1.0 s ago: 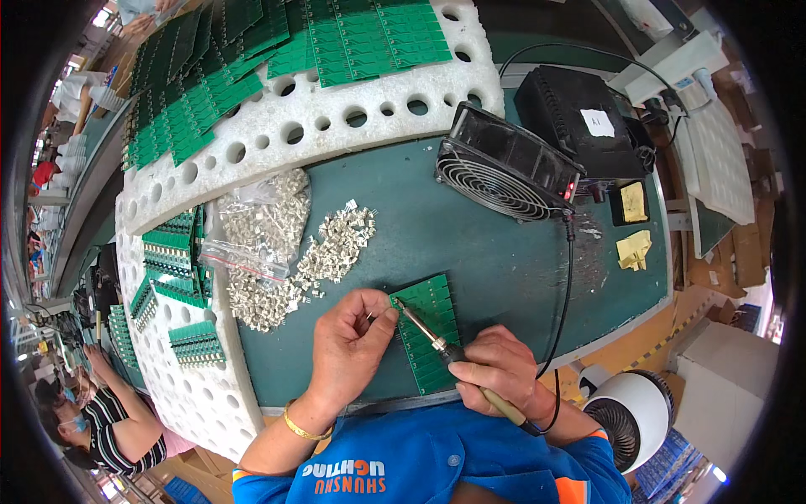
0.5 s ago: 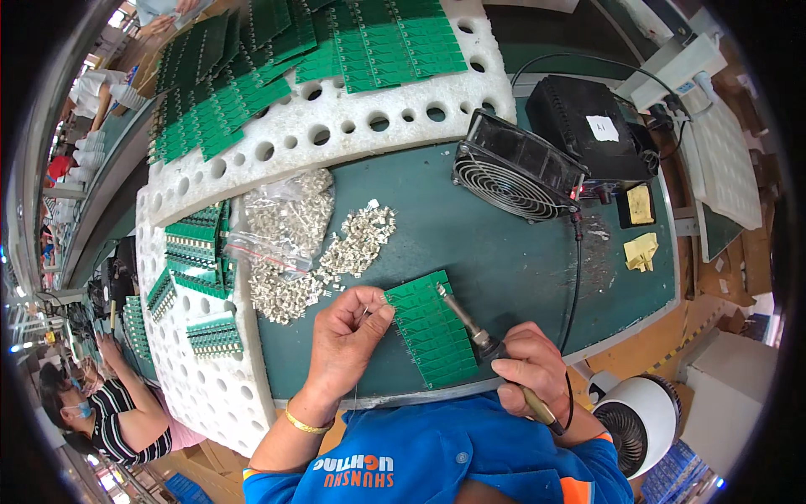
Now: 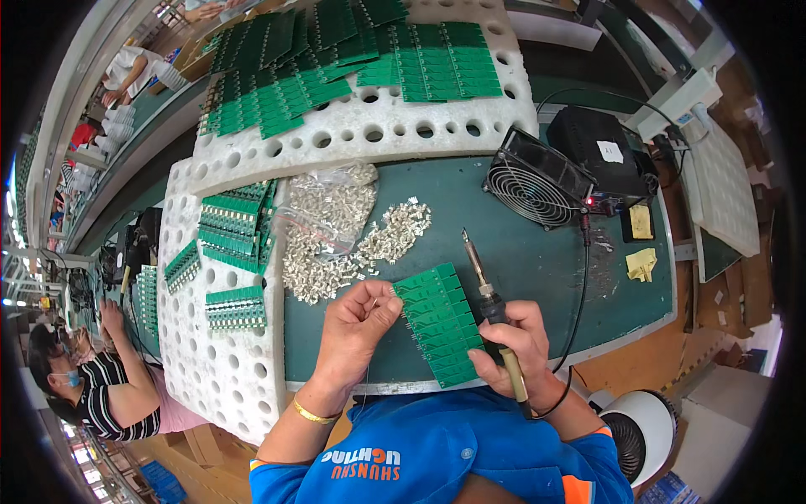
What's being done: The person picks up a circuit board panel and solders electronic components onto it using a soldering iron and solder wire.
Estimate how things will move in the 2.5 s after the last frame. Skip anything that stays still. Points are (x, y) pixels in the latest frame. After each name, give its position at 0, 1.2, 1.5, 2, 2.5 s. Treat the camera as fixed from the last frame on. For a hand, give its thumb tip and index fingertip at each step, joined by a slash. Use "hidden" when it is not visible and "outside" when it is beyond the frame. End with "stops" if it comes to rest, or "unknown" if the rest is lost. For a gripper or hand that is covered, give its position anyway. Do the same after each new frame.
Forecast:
soldering iron: (494, 309) (484, 297) stops
green circuit board panel: (441, 324) (427, 312) (425, 310) (429, 306) (432, 309)
left hand: (398, 302)/(399, 299) (385, 303)/(385, 291) (385, 300)/(389, 293) (392, 297)/(397, 294) (400, 305)/(401, 296)
right hand: (467, 350)/(483, 329) (459, 328)/(473, 313) (457, 325)/(467, 312) (463, 319)/(472, 304) (463, 321)/(473, 308)

